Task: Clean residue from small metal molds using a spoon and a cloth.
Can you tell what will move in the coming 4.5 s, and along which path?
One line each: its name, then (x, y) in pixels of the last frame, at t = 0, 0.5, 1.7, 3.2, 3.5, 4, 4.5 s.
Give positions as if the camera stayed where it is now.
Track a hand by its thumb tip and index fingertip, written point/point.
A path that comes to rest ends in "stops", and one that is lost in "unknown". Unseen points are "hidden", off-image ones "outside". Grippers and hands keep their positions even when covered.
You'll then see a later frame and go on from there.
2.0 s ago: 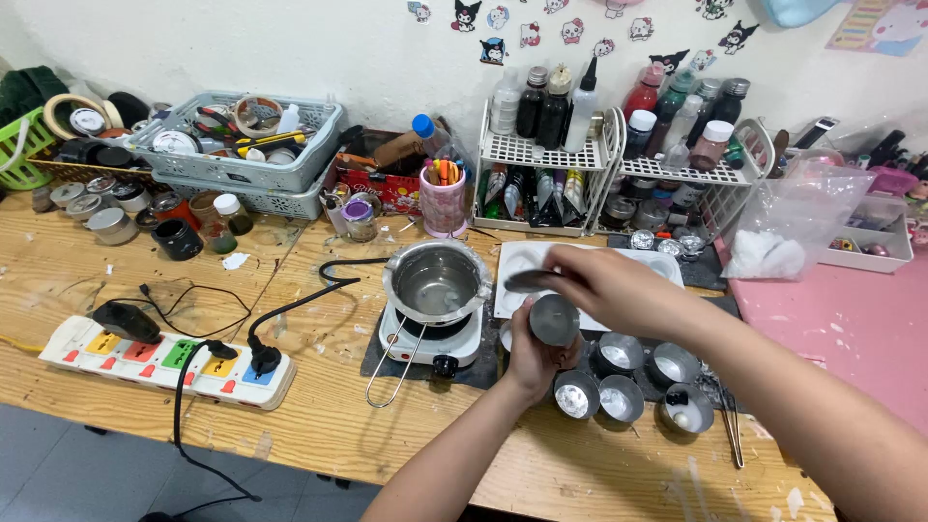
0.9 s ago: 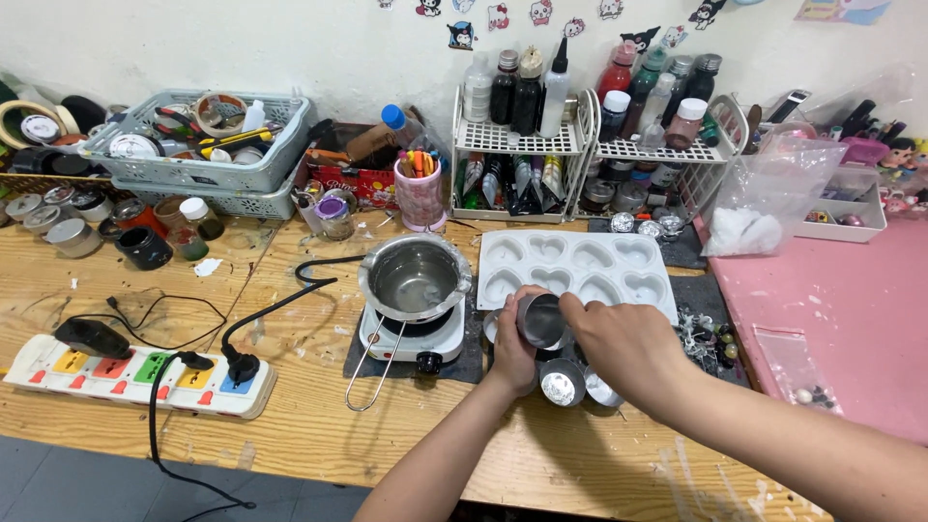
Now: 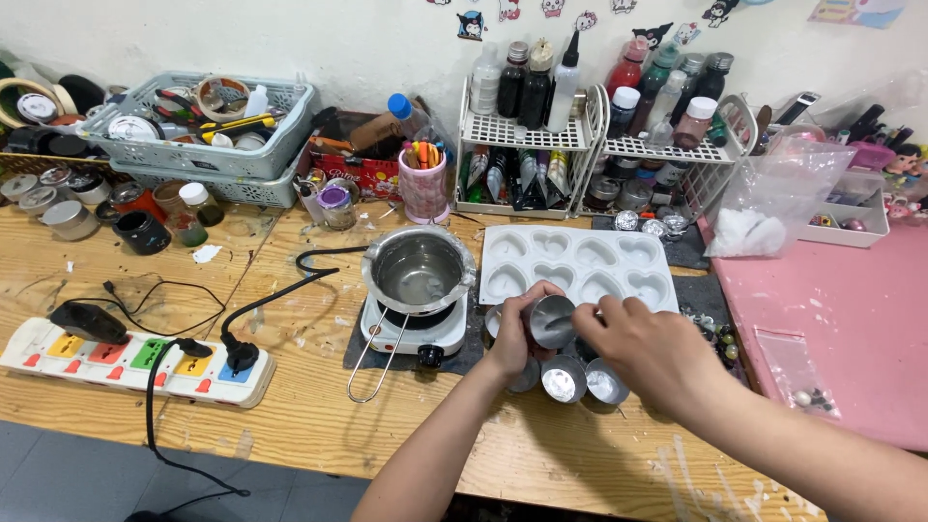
small round metal mold cup: (551, 322) (552, 331) (545, 324) (548, 311) (556, 317) (574, 336) (563, 323)
metal spoon: (568, 320) (567, 329) (557, 323) (509, 245) (676, 348) (639, 361) (585, 326)
left hand: (527, 291)/(557, 307) (542, 300)/(560, 323) (528, 296)/(555, 320) (519, 288)/(561, 308) (527, 293)/(579, 311) (550, 302)/(594, 330) (536, 291)/(567, 314)
right hand: (627, 344)/(596, 310) (605, 343)/(601, 336) (584, 365)/(573, 343) (509, 253)/(520, 248) (684, 362)/(698, 350) (660, 368)/(642, 324) (623, 343)/(609, 318)

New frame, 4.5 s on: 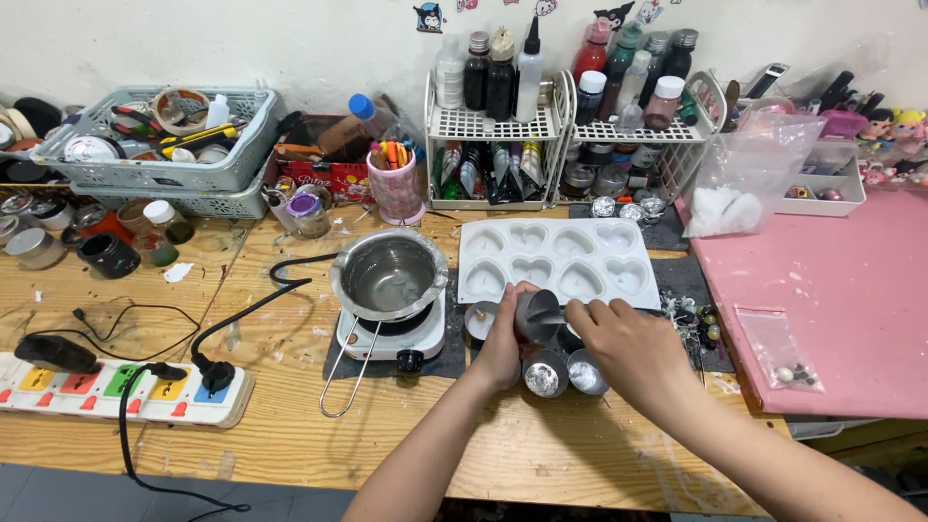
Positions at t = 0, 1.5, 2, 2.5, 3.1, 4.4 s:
metal spoon: (557, 319) (535, 332) (548, 335) (483, 248) (461, 231) (537, 315)
right hand: (596, 333)/(581, 309) (571, 365)/(560, 347) (537, 324)/(547, 355) (472, 249)/(496, 273) (470, 241)/(488, 236) (579, 325)/(575, 312)

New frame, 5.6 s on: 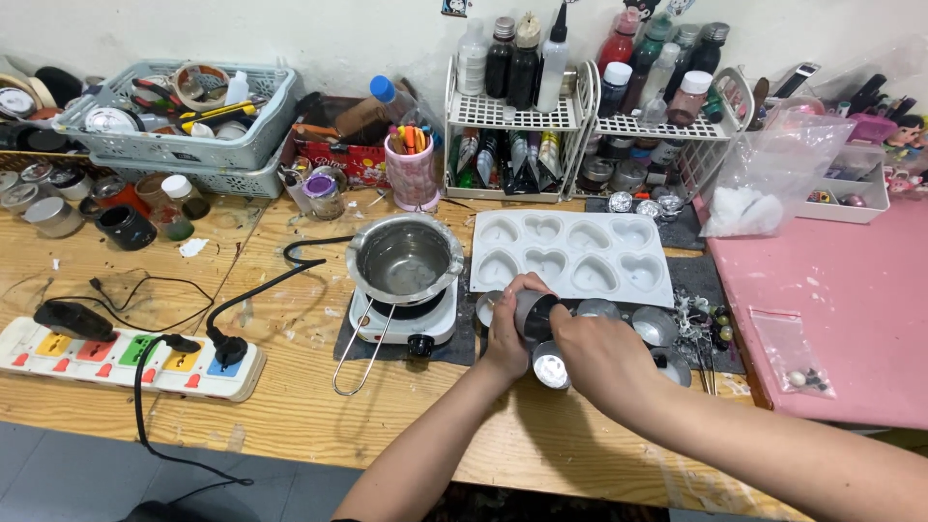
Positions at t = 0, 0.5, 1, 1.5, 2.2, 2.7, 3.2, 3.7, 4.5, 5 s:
small round metal mold cup: (535, 315) (538, 321) (545, 337) (539, 343) (548, 319) (518, 310) (540, 307) (534, 300) (538, 311) (543, 321)
metal spoon: (547, 316) (546, 321) (551, 336) (541, 341) (570, 336) (538, 298) (472, 248) (499, 235) (554, 319) (547, 327)
left hand: (508, 293)/(545, 300) (523, 286)/(550, 309) (542, 303)/(559, 327) (549, 312)/(553, 340) (534, 297)/(549, 313) (496, 284)/(527, 303) (507, 282)/(535, 294) (506, 273)/(542, 294) (508, 280)/(551, 291) (525, 283)/(555, 309)
right hand: (580, 340)/(575, 328) (583, 359)/(569, 335) (580, 355)/(572, 338) (571, 355)/(570, 347) (555, 334)/(566, 346) (524, 290)/(538, 327) (461, 262)/(490, 253) (505, 245)/(509, 235) (603, 343)/(586, 313) (582, 341)/(577, 328)

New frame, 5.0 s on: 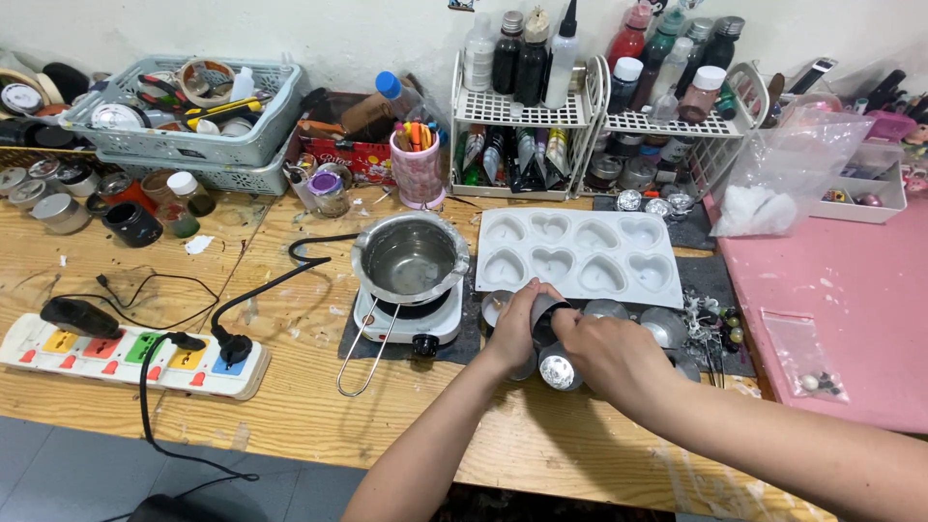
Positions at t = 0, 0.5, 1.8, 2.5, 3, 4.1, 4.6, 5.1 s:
small round metal mold cup: (548, 318) (551, 317) (543, 310) (539, 300) (547, 310) (549, 317) (539, 305) (532, 312)
metal spoon: (552, 323) (560, 319) (463, 242) (574, 290) (560, 304) (563, 305) (562, 304) (561, 335)
left hand: (531, 280)/(561, 306) (534, 284)/(560, 306) (508, 285)/(537, 279) (512, 277)/(547, 278) (516, 281)/(550, 285) (520, 283)/(548, 297) (513, 277)/(546, 291) (507, 279)/(546, 294)
right hand: (588, 338)/(583, 325) (581, 341)/(582, 336) (446, 257)/(480, 246) (590, 299)/(587, 291) (601, 321)/(587, 302) (587, 316)/(584, 310) (605, 323)/(605, 316) (596, 344)/(565, 296)

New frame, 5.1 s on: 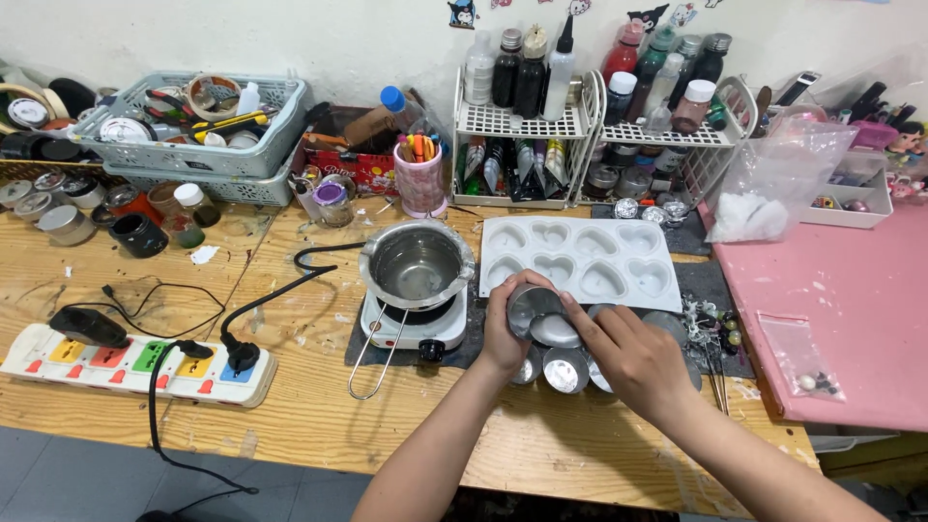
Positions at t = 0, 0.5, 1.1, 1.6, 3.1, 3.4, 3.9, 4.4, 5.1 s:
small round metal mold cup: (534, 310) (535, 311) (540, 308) (547, 315) (554, 311) (553, 312) (553, 315) (550, 308) (547, 309)
metal spoon: (563, 332) (567, 336) (576, 327) (554, 316) (478, 245) (452, 239) (451, 242) (459, 239) (476, 222)
left hand: (509, 279)/(546, 293) (509, 278)/(549, 294) (510, 273)/(552, 290) (525, 285)/(557, 298) (524, 285)/(552, 283) (526, 287)/(550, 285) (529, 290)/(550, 292) (520, 283)/(546, 282) (518, 286)/(559, 290)
right hand: (597, 340)/(566, 293) (587, 339)/(566, 293) (599, 335)/(590, 314) (589, 322)/(590, 319) (465, 267)/(496, 242) (441, 248)/(480, 245) (429, 254)/(490, 254) (444, 257)/(493, 243) (479, 237)/(496, 225)

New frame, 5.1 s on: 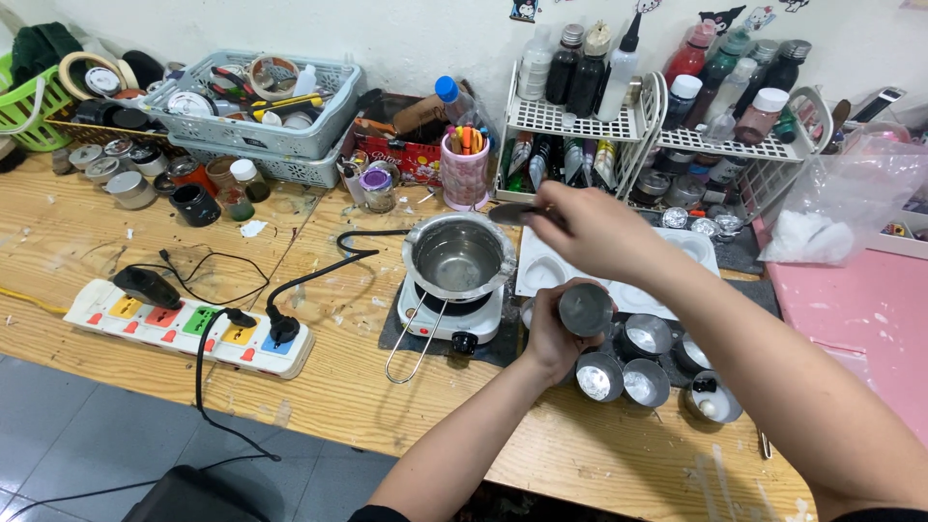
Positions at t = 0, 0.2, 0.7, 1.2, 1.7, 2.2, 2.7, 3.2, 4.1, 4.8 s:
small round metal mold cup: (586, 309) (598, 319) (603, 315) (603, 311) (602, 319) (598, 324) (610, 329) (606, 323) (598, 328) (592, 322)
metal spoon: (525, 213) (588, 231) (649, 309) (620, 330) (608, 320) (600, 322) (620, 344) (616, 327) (608, 312) (530, 228)
left hand: (558, 282)/(600, 291) (575, 287)/(616, 297) (576, 291)/(610, 291) (575, 294)/(603, 287) (577, 292)/(607, 297) (569, 298)/(599, 302) (589, 315)/(612, 307) (580, 295)/(608, 298) (559, 287)/(587, 289) (564, 278)/(613, 298)
right hand: (527, 229)/(545, 219) (596, 245)/(590, 232) (629, 332)/(630, 316) (635, 342)/(634, 323) (639, 346)/(640, 338) (626, 344)/(622, 339) (610, 342)/(626, 363) (611, 337)/(623, 342) (598, 304)/(619, 335) (532, 234)/(551, 234)

